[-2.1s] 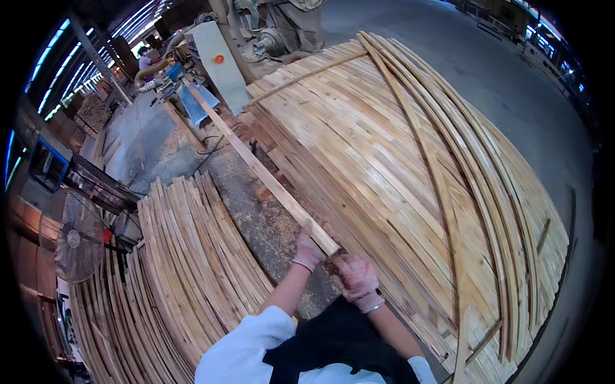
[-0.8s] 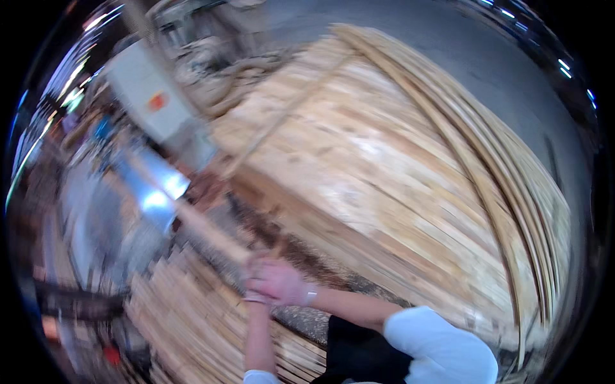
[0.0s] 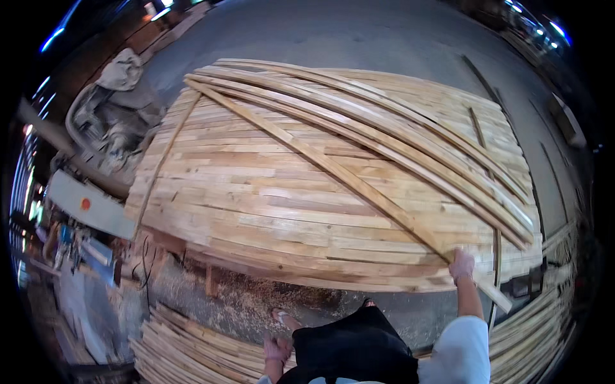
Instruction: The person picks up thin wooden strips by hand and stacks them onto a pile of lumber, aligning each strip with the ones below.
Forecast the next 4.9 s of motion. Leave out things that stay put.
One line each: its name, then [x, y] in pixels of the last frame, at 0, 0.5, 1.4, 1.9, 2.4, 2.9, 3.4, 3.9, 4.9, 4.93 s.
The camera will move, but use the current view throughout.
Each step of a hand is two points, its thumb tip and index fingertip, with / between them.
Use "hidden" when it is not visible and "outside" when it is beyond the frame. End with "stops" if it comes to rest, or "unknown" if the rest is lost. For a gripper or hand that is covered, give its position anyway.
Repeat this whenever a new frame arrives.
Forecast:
thin wooden strip: [341, 175] [315, 217] [256, 323] [265, 351] [166, 338] [166, 377] [187, 315] [187, 315] hidden hidden
thin wooden strip: [373, 146] [373, 146] [373, 146] [373, 146] [373, 146] [373, 146] [373, 146] [357, 172] [281, 330] [282, 334]
left hand: [265, 331]/[278, 332] [349, 233]/[353, 235] [373, 322]/[381, 314] [357, 328]/[366, 317] [213, 298]/[223, 297] [268, 334]/[283, 327] [241, 318]/[253, 315] [315, 285]/[325, 286] [401, 327]/[408, 317] [398, 327]/[404, 317]
right hand: [453, 264]/[457, 255] [437, 342]/[444, 335] [488, 300]/[493, 285] [471, 327]/[471, 301] [381, 337]/[388, 320] [259, 336]/[264, 321] [445, 209]/[450, 202] [459, 246]/[459, 244] [493, 330]/[501, 317] [494, 328]/[501, 314]

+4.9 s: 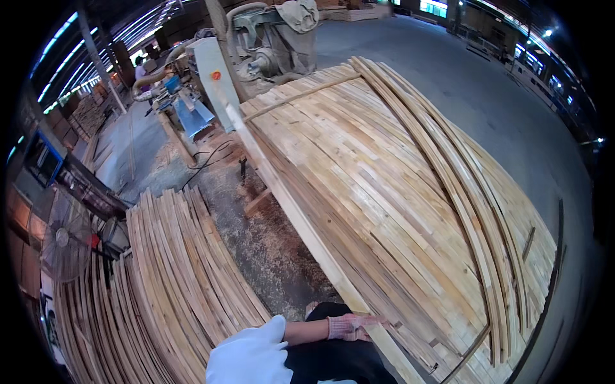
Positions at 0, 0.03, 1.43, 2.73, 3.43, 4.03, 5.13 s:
thin wooden strip: [309, 238] [307, 241] [253, 185] [212, 106] [212, 106] hidden hidden
thin wooden strip: [452, 187] [452, 187] [452, 187] [426, 197] [359, 212] [317, 259] [243, 178]
left hand: [377, 320]/[386, 321] [375, 318]/[383, 318] [309, 269]/[318, 276] [345, 244]/[353, 251] [374, 280]/[376, 285] [373, 313]/[377, 311] [258, 189]/[270, 191]
right hand: outside outside [320, 266]/[327, 268] [442, 317]/[443, 318] outside [429, 381]/[435, 374] [373, 310]/[383, 315]

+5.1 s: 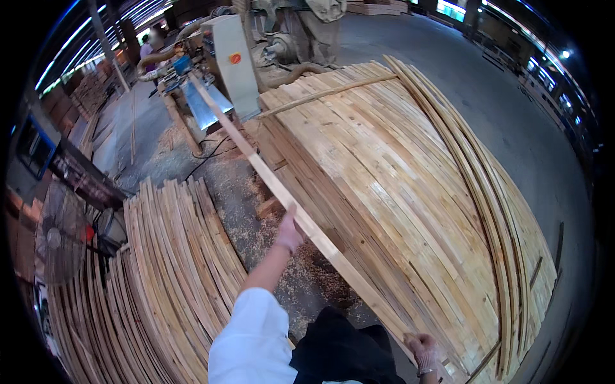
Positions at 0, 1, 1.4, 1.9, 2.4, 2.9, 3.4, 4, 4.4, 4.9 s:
thin wooden strip: [298, 213] [390, 152] [390, 152] [390, 152] hidden hidden hidden hidden hidden hidden
thin wooden strip: hidden [505, 250] [503, 237] [463, 229] [436, 263] [367, 319] [351, 296] [313, 233] [281, 184] [229, 108]
thin wooden strip: [475, 187] [475, 187] [475, 187] [475, 187] [475, 187] [475, 187] [475, 187] [475, 187] [475, 187] [481, 242]
left hand: [292, 207]/[305, 208] [347, 247]/[354, 249] [353, 280]/[362, 285] [425, 276]/[426, 285] [419, 355]/[422, 355] [404, 364]/[408, 360] [397, 346]/[398, 345] [313, 253]/[321, 256] [327, 260]/[337, 273] [353, 265]/[363, 275]
right hand: [409, 341]/[414, 344] [476, 307]/[479, 309] [504, 304]/[509, 305] [411, 383]/[421, 383] outside outside outside/[438, 371] [375, 333]/[385, 322] [412, 313]/[416, 304] [478, 335]/[480, 333]

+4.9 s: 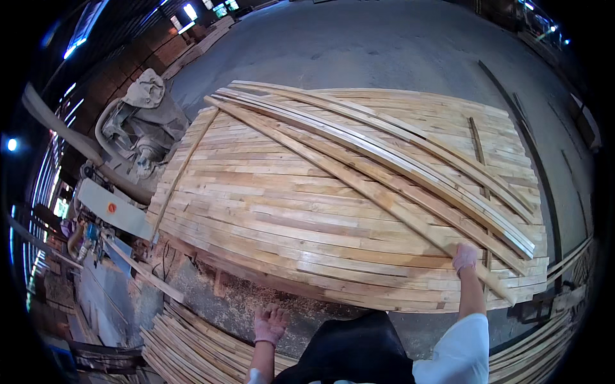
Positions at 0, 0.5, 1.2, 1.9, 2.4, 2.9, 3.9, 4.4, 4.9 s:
thin wooden strip: [363, 188] [304, 248] [265, 320] [241, 338] [201, 314] [190, 303] [118, 265] stops
thin wooden strip: [379, 176] [379, 176] [379, 176] [379, 176] [379, 176] [379, 176] [311, 200] [276, 258] [244, 324]
left hand: [254, 305]/[267, 307] [323, 283]/[335, 286] [373, 353]/[377, 349] [337, 348]/[343, 345] [236, 311]/[244, 309] [291, 338]/[297, 335] [309, 277]/[318, 278] [354, 303]/[358, 303] [364, 343]/[373, 337]
right hand: [454, 257]/[457, 253] outside/[422, 382] [479, 360]/[488, 347] [455, 338]/[462, 325] [388, 345]/[400, 343] [270, 339]/[275, 325] [426, 318]/[435, 313] outside [478, 348]/[483, 340]

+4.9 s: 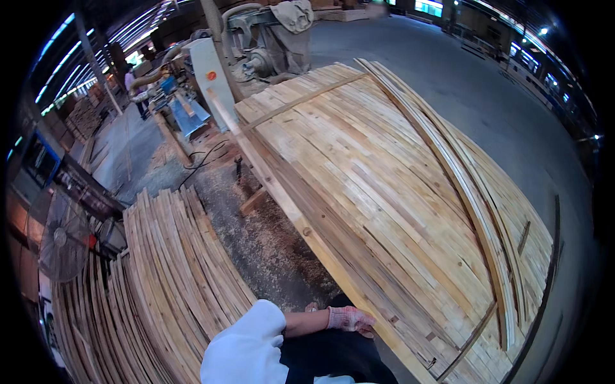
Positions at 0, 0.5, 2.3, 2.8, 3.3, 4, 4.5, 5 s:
thin wooden strip: [307, 233] [284, 245] [230, 108] [230, 108] [230, 108] hidden hidden hidden
thin wooden strip: [464, 192] [464, 192] [486, 209] [471, 198] [457, 207] [402, 215] [338, 268] [286, 234]
thin wooden strip: [468, 190] [468, 190] [488, 208] [473, 198] [463, 207] [440, 215] stops
thin wooden strip: [472, 188] [472, 188] [491, 208] [475, 200] [447, 215] stops
left hand: [373, 321]/[380, 321] [359, 315]/[364, 318] [319, 238]/[320, 240] [347, 248]/[348, 255] [395, 235]/[403, 246] [412, 306]/[414, 311] [394, 327]/[396, 327] [360, 300]/[367, 302]
right hand: outside [383, 348]/[395, 335] [488, 276]/[495, 272] [460, 300]/[472, 291] [437, 331]/[450, 326] outside outside [405, 357]/[416, 339]

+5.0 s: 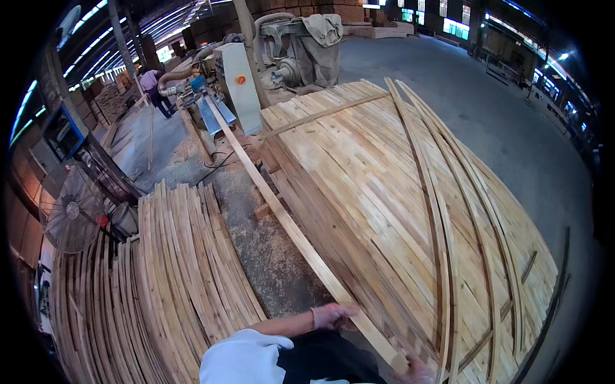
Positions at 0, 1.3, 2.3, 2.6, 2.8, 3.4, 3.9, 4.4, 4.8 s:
thin wooden strip: [292, 230] [259, 141] [259, 141] hidden hidden hidden hidden hidden hidden
thin wooden strip: [435, 219] [451, 233] [398, 255] [359, 277] [339, 282] [294, 240] [271, 198] [266, 185] [249, 152]
thin wooden strip: [444, 216] [444, 216] [444, 216] [444, 216] [444, 216] [444, 216] [444, 216] [444, 216] [440, 235]
left hand: [357, 308]/[363, 311] [331, 245]/[335, 249] [389, 315]/[396, 319] [373, 317]/[381, 317] [368, 322]/[379, 318] [360, 306]/[368, 306] [311, 239]/[319, 240] [308, 253]/[313, 260] [283, 232]/[294, 237]
right hand: [392, 369]/[406, 354] [447, 337]/[455, 335] outside outside outside [398, 371]/[411, 362] [377, 349]/[391, 343] [316, 271]/[332, 266] [438, 328]/[446, 331]

